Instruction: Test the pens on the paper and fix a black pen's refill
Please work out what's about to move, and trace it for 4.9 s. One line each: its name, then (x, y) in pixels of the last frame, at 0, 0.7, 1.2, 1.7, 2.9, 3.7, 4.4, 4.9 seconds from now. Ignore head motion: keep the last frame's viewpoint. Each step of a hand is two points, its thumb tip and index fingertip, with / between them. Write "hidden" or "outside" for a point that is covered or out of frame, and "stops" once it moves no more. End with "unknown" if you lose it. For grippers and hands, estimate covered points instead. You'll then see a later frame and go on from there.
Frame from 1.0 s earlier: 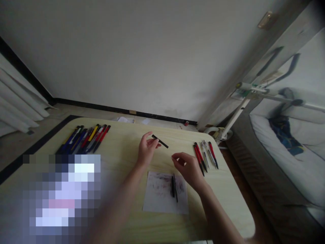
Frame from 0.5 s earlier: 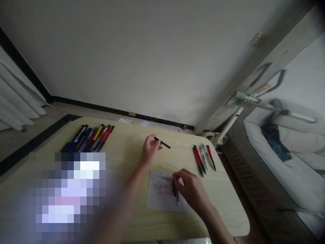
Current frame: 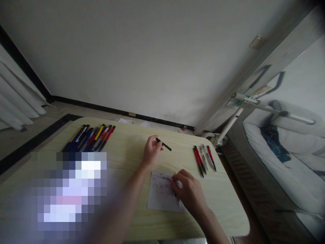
black pen barrel: (163, 144) (164, 143) (168, 142) (172, 143) stops
left hand: (162, 142)/(158, 137) (163, 141)/(158, 136) (166, 143)/(163, 137) stops
right hand: (175, 181)/(172, 181) (180, 158)/(178, 161) (178, 148)/(176, 146) (181, 146)/(178, 144) (181, 147)/(179, 144) (183, 146)/(179, 146) (183, 146)/(183, 143) (182, 147)/(180, 145)

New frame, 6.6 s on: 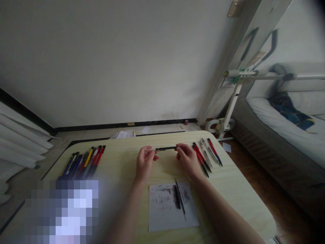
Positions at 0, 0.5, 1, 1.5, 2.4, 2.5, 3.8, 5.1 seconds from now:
left hand: (155, 152)/(151, 148) (157, 153)/(156, 149) (156, 152)/(156, 150) (157, 153)/(157, 151) (159, 154)/(158, 152) (159, 155)/(159, 152) (156, 151)/(156, 151) (157, 152)/(156, 150)
right hand: (178, 148)/(177, 147) (177, 149)/(176, 148) (178, 148)/(177, 147) (178, 148)/(176, 147) (180, 148)/(178, 146) (180, 148)/(178, 146) (175, 150)/(174, 156) (176, 149)/(175, 157)

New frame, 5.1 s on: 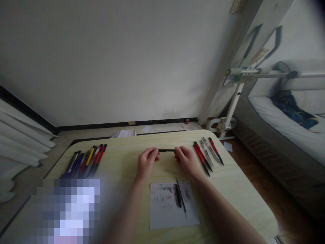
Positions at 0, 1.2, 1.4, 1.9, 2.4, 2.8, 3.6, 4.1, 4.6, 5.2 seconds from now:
left hand: (158, 151)/(158, 149) (157, 150)/(158, 155) stops
right hand: (177, 148)/(176, 156) (174, 152)/(172, 149) (176, 150)/(173, 149) (175, 151)/(173, 155) (175, 151)/(175, 160) (174, 151)/(175, 161) (173, 152)/(172, 157) (174, 151)/(173, 157) (173, 153)/(172, 155) (174, 152)/(173, 148)

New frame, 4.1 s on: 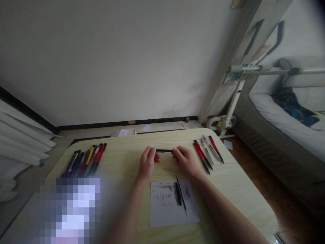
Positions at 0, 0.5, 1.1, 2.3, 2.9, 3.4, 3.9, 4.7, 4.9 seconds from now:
black pen barrel: (164, 150) (163, 151) (164, 149) (164, 150) (163, 151) (163, 150) (164, 150) (135, 146) (139, 146)
left hand: (155, 149)/(157, 155) (155, 149)/(157, 155) (156, 149)/(157, 155) (155, 149)/(156, 155) (155, 149)/(157, 155) (154, 149)/(156, 154) (160, 151)/(161, 150) (130, 146)/(133, 148) (133, 146)/(135, 149)
right hand: (174, 150)/(173, 155) (173, 151)/(172, 154) (173, 151)/(172, 147) (177, 148)/(173, 148) (175, 150)/(173, 154) (176, 149)/(174, 152) (172, 152)/(174, 149) (171, 194)/(171, 193) (172, 191)/(171, 194)

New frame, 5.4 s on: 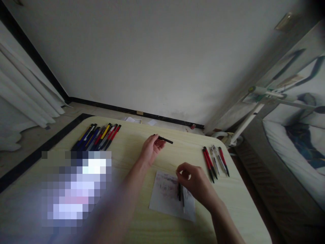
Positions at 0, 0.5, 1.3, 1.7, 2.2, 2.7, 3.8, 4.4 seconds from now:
black pen barrel: (164, 140) (172, 145) (177, 144) (164, 132) (174, 143) (184, 164) (181, 154) (167, 137)
thin pen refill: (183, 196) (183, 196) (183, 196) (183, 196) (183, 196) (183, 196) (185, 172) (187, 167)
left hand: (158, 136)/(158, 137) (166, 140)/(166, 141) (171, 147)/(172, 146) (161, 139)/(163, 137) (168, 146)/(172, 149) (177, 162)/(176, 166) (174, 153)/(174, 158) (163, 140)/(165, 143)
right hand: (180, 175)/(177, 176) (182, 157)/(182, 157) (196, 154)/(194, 153) (190, 155)/(187, 158) (186, 178)/(189, 178) (184, 176)/(191, 179) (188, 170)/(190, 172) (190, 169)/(191, 171)

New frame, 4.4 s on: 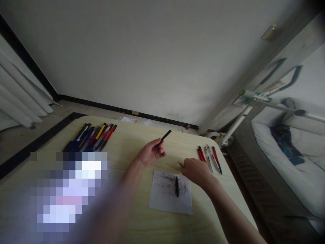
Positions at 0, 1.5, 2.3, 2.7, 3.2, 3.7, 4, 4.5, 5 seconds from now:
black pen barrel: (164, 138) (158, 134) (158, 124) (165, 127) stops
thin pen refill: (183, 167) (188, 141) (182, 129) (184, 127) stops
left hand: (160, 140)/(162, 143) (157, 135)/(158, 137) (158, 126)/(159, 126) (162, 127)/(160, 128) stops
right hand: (186, 168)/(186, 170) (187, 140)/(188, 141) (181, 128)/(180, 130) (184, 128)/(184, 130) stops

